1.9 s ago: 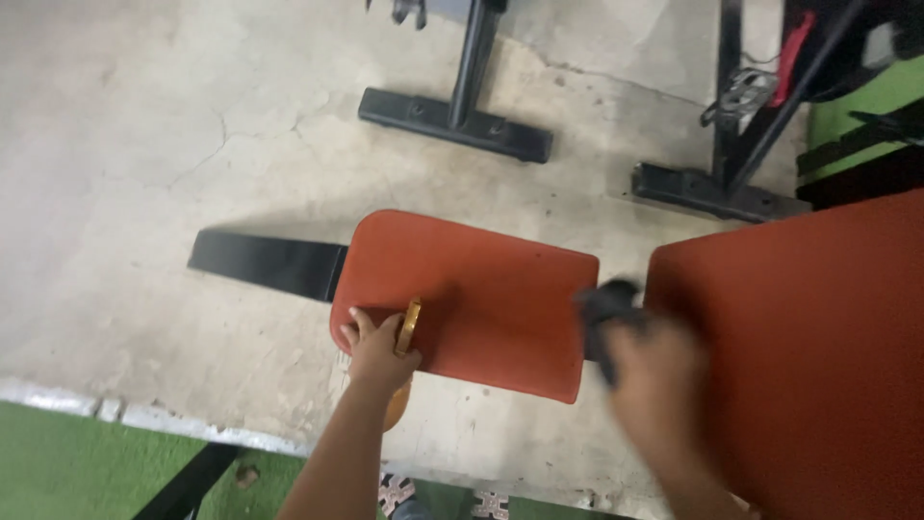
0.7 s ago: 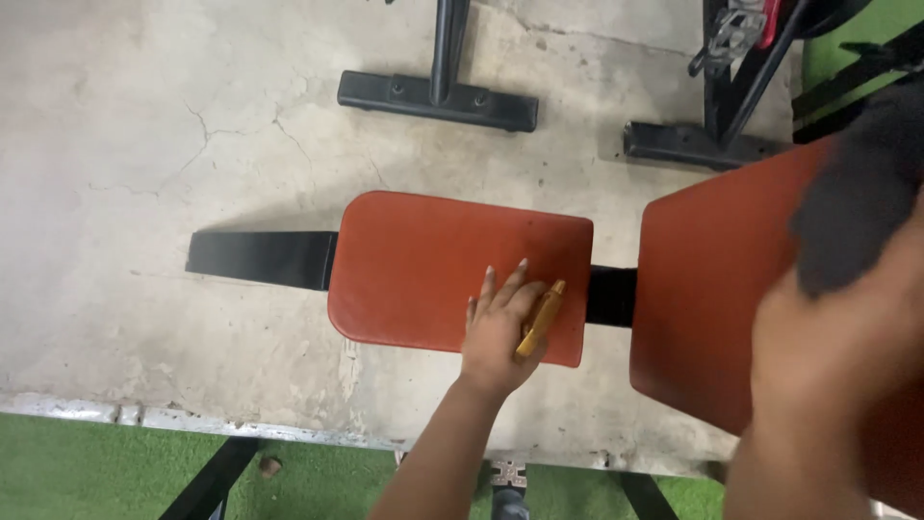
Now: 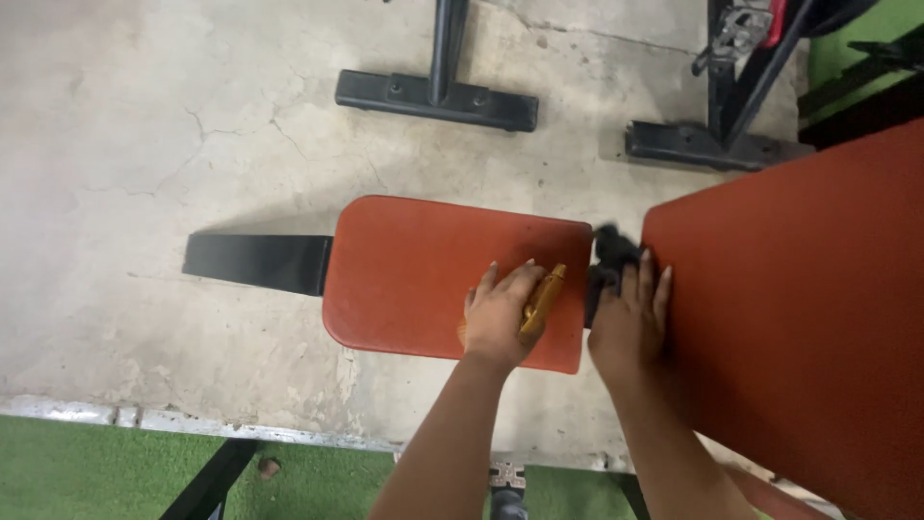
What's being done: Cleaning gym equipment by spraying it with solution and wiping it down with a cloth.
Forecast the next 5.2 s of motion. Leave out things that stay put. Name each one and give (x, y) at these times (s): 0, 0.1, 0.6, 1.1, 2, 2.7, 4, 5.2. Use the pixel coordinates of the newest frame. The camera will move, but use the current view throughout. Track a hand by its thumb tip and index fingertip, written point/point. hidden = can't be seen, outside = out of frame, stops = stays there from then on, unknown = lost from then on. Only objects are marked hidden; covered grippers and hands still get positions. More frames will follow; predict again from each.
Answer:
gold spray bottle: (539, 308) (536, 305) (534, 303) (538, 305) (537, 349) (521, 358) (218, 346) (278, 306)
dark gray cloth: (611, 264) (611, 282) (627, 214) (627, 341) (597, 259) (614, 322) (334, 258) (324, 214)
left hand: (536, 315)/(537, 268) (536, 311)/(536, 265) (534, 315)/(536, 267) (537, 318)/(539, 268) (543, 367)/(543, 318) (525, 373)/(531, 326) (229, 346)/(212, 305) (278, 314)/(279, 279)
right hand: (608, 310)/(612, 286) (617, 320)/(618, 287) (613, 250)/(626, 245) (640, 395)/(635, 364) (583, 291)/(609, 246) (598, 331)/(609, 333) (335, 318)/(293, 288) (319, 258)/(311, 218)

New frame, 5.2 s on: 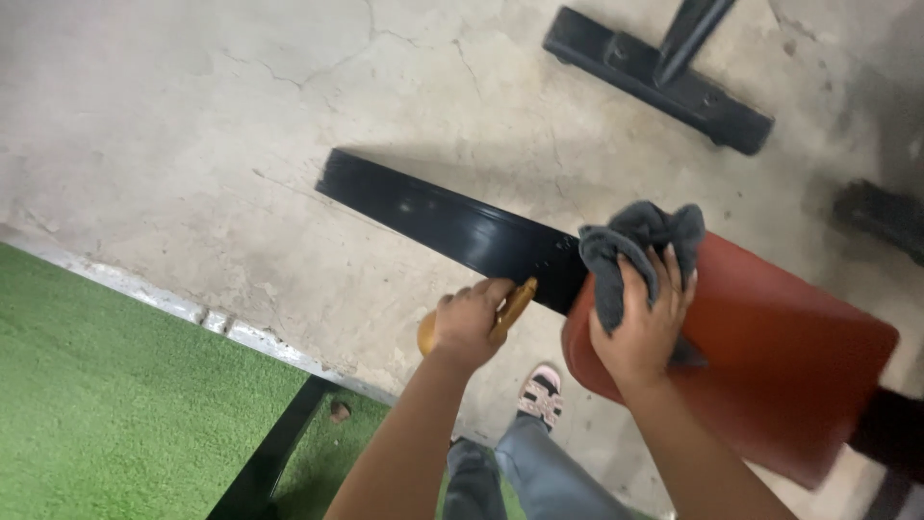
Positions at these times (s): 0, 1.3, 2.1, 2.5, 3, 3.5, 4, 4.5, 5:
gold spray bottle: (498, 318) (355, 283) (392, 277) (416, 295) (451, 293) (473, 253) (441, 319) (495, 347) (603, 396)
dark gray cloth: (638, 257) (363, 165) (442, 206) (526, 244) (615, 240) (575, 231) (477, 190) (589, 258) (684, 303)
left hand: (496, 327)/(507, 287) (360, 277)/(343, 249) (396, 277)/(379, 240) (422, 297)/(405, 251) (457, 292)/(451, 249) (486, 236)/(472, 197) (449, 300)/(442, 270) (509, 327)/(511, 283) (611, 386)/(636, 333)
right hand: (599, 300)/(623, 257) (355, 195)/(338, 182) (417, 269)/(408, 237) (526, 300)/(497, 283) (587, 292)/(609, 211) (530, 260)/(546, 219) (456, 224)/(454, 176) (609, 292)/(586, 244) (625, 379)/(639, 311)

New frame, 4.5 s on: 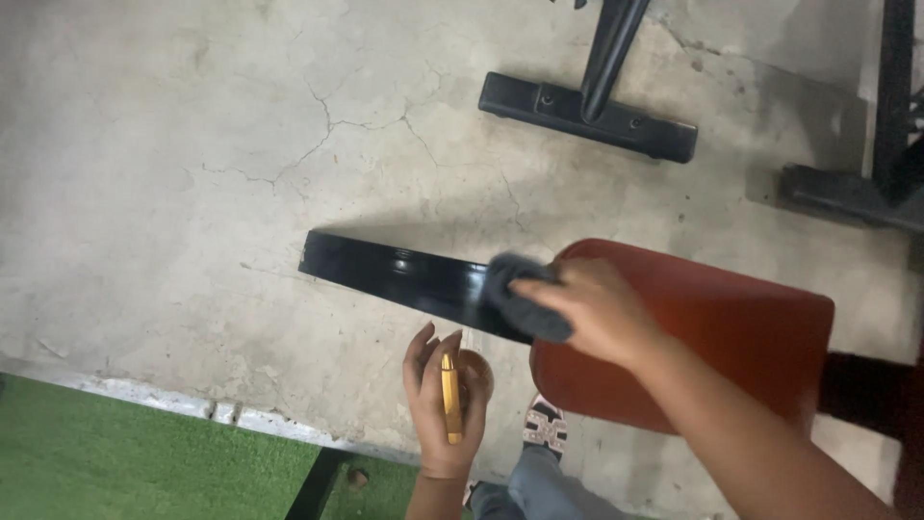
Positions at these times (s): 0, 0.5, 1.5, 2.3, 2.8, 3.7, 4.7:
gold spray bottle: (455, 394) (545, 418) (652, 405) (654, 404) (665, 409) outside outside
dark gray cloth: (525, 296) (619, 316) (715, 389) (816, 326) (809, 365) outside outside
left hand: (465, 373)/(456, 336) (554, 407)/(559, 357) (654, 404)/(668, 356) (654, 391)/(667, 351) (660, 400)/(678, 358) outside outside
right hand: (550, 321)/(519, 285) (588, 395)/(581, 332) (643, 428)/(685, 393) (773, 335)/(817, 316) (786, 375)/(824, 365) outside outside

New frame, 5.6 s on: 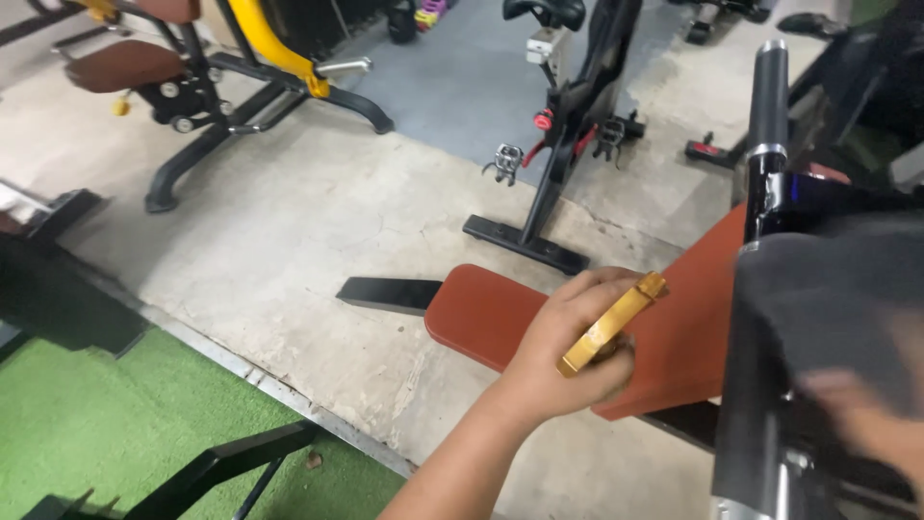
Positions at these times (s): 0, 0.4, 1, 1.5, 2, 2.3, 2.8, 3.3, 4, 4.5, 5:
gold spray bottle: (608, 332) (615, 316) (646, 293) (655, 279) (639, 275) (650, 270) (640, 263) (642, 263) (611, 301) (539, 355) (576, 364)
dark gray cloth: (672, 262) (708, 200) (728, 138) (733, 46) (697, 163) (717, 98) (733, 95) (743, 168) (667, 296) (730, 270) (737, 219)
left hand: (615, 344)/(639, 281) (629, 330)/(646, 274) (661, 309)/(682, 252) (668, 295)/(680, 234) (656, 285)/(666, 233) (666, 280)/(675, 226) (660, 272)/(665, 221) (666, 277)/(673, 218) (626, 316)/(642, 258) (553, 370)/(569, 314) (587, 376)/(615, 315)

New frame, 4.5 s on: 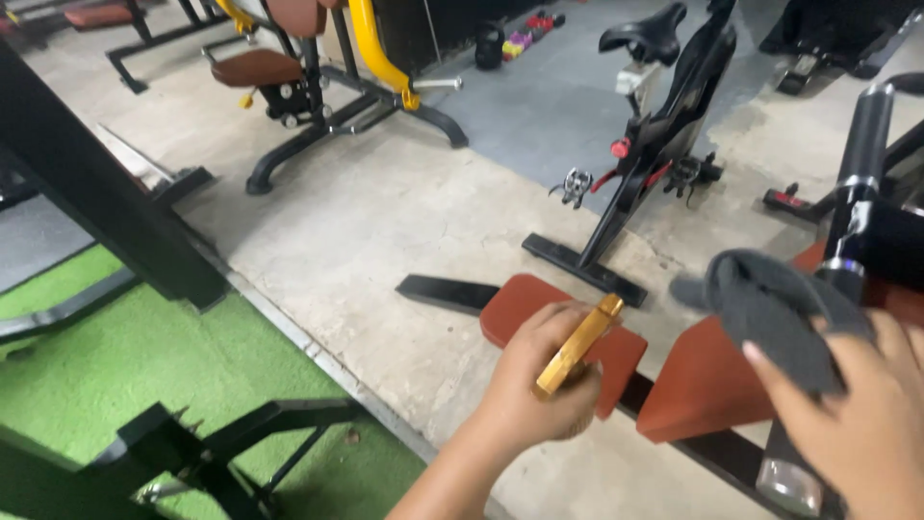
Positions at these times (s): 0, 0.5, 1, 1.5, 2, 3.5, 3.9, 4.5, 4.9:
gold spray bottle: (576, 355) (608, 363) (715, 391) (793, 376) (697, 373) (873, 476) (871, 477) (869, 471) (828, 472)
dark gray cloth: (780, 315) (793, 267) (839, 209) outside outside outside (804, 420) (835, 368) (869, 416)
left hand: (587, 371)/(609, 323) (617, 376)/(650, 324) (734, 417)/(764, 351) (813, 400)/(857, 337) (739, 393)/(741, 342) (909, 506)/(903, 446) (910, 510)/(899, 445) (904, 502)/(883, 440) (853, 498)/(842, 445)
right hand: (757, 357)/(809, 337) (808, 304)/(837, 277) (803, 257)/(843, 230) outside (895, 316)/outside outside (820, 400)/(806, 383) (867, 353)/(827, 331) (854, 409)/(835, 386)

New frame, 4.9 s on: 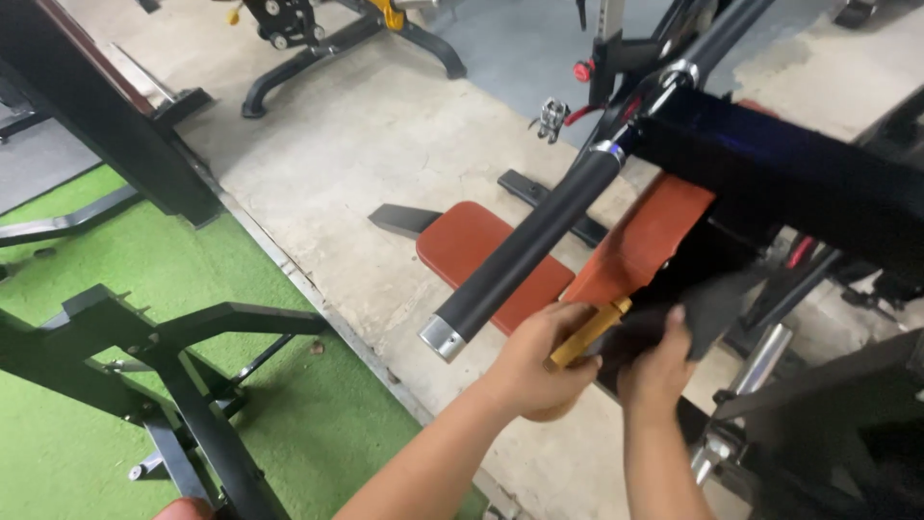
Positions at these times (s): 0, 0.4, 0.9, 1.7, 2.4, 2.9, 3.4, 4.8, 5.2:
gold spray bottle: (582, 342) (569, 353) (575, 364) (576, 366) (581, 357) (582, 350) (578, 345) (580, 345) (574, 355)
dark gray cloth: (693, 318) (659, 315) (615, 342) (619, 334) (606, 332) (598, 377) (638, 402) (616, 401) (615, 380)
left hand: (594, 363)/(602, 321) (573, 373)/(589, 333) (575, 389)/(585, 360) (575, 387)/(590, 356) (584, 371)/(592, 341) (585, 364)/(596, 334) (580, 359)/(588, 329) (581, 359)/(590, 334) (576, 366)/(588, 337)
right hand: (677, 310)/(675, 292) (622, 317)/(678, 308) (589, 349)/(594, 341) (591, 342)/(608, 330) (599, 327)/(601, 311) (599, 347)/(612, 335) (647, 392)/(662, 382) (621, 406)/(619, 391) (627, 396)/(614, 378)

